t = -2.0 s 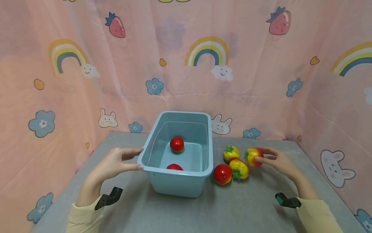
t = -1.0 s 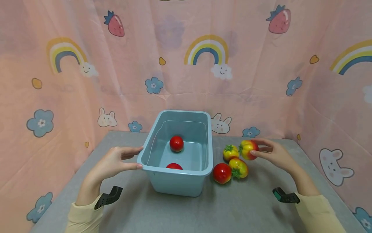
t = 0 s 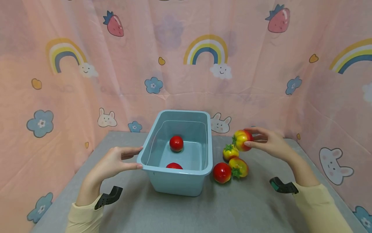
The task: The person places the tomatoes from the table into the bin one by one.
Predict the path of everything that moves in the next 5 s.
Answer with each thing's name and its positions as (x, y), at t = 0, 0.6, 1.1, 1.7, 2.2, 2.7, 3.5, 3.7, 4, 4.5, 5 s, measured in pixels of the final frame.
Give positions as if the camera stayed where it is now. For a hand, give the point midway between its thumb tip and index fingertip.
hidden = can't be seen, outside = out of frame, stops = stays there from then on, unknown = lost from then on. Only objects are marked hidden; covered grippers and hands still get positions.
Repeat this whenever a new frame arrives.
yellow-red tomato: (243, 140) (236, 134) (229, 129) (217, 124) (207, 125) (199, 127) (191, 170) stops
right hand: (250, 136) (243, 130) (235, 125) (223, 121) (213, 122) (205, 124) (209, 126) (215, 128) (224, 131) (234, 138) (238, 143)

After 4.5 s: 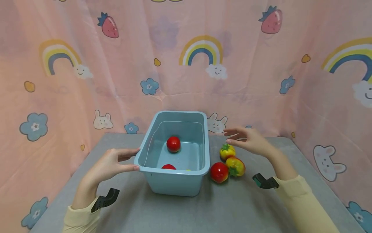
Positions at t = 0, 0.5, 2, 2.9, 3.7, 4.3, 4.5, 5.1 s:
right hand: (230, 137) (234, 143) (242, 159) (240, 164) (240, 164) (242, 162) (242, 162) (243, 159)

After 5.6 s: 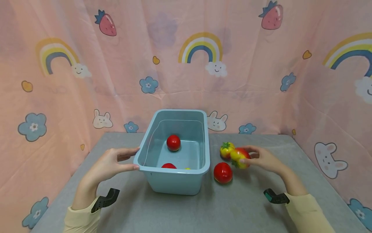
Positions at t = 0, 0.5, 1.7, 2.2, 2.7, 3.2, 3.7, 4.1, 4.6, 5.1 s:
yellow-red tomato: (240, 158) (240, 151) (234, 136) (227, 131) (217, 127) (206, 126) (198, 126) (192, 126) (165, 151) (165, 151)
right hand: (245, 153) (244, 147) (239, 133) (232, 128) (222, 124) (213, 123) (206, 122) (199, 122) (194, 123) (203, 126)

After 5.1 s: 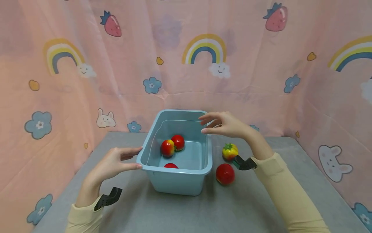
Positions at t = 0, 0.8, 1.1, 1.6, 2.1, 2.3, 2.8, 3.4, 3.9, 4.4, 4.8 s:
right hand: (206, 127) (221, 135) (225, 140) (227, 147) (228, 153) (229, 156) (230, 162) (230, 166) (230, 169) stops

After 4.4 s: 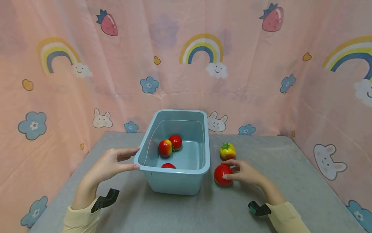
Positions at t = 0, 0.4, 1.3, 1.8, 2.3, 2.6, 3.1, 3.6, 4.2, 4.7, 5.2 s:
red tomato: (224, 175) (224, 175) (226, 171) (227, 168) (228, 163) (228, 161) (228, 156) (228, 151) (228, 146) (227, 141) (223, 136)
right hand: (228, 169) (228, 170) (231, 166) (232, 163) (233, 159) (233, 157) (233, 151) (233, 145) (233, 140) (232, 136) (229, 131)

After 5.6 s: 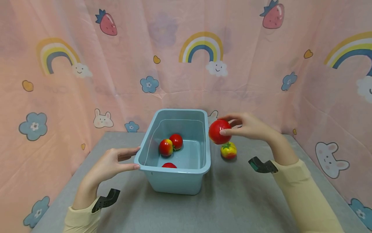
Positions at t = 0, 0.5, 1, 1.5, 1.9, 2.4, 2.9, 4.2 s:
red tomato: (220, 132) (213, 130) (204, 128) (196, 126) (183, 151) stops
right hand: (226, 127) (219, 125) (209, 124) (201, 121) (201, 122) (211, 126) (220, 129) (233, 137)

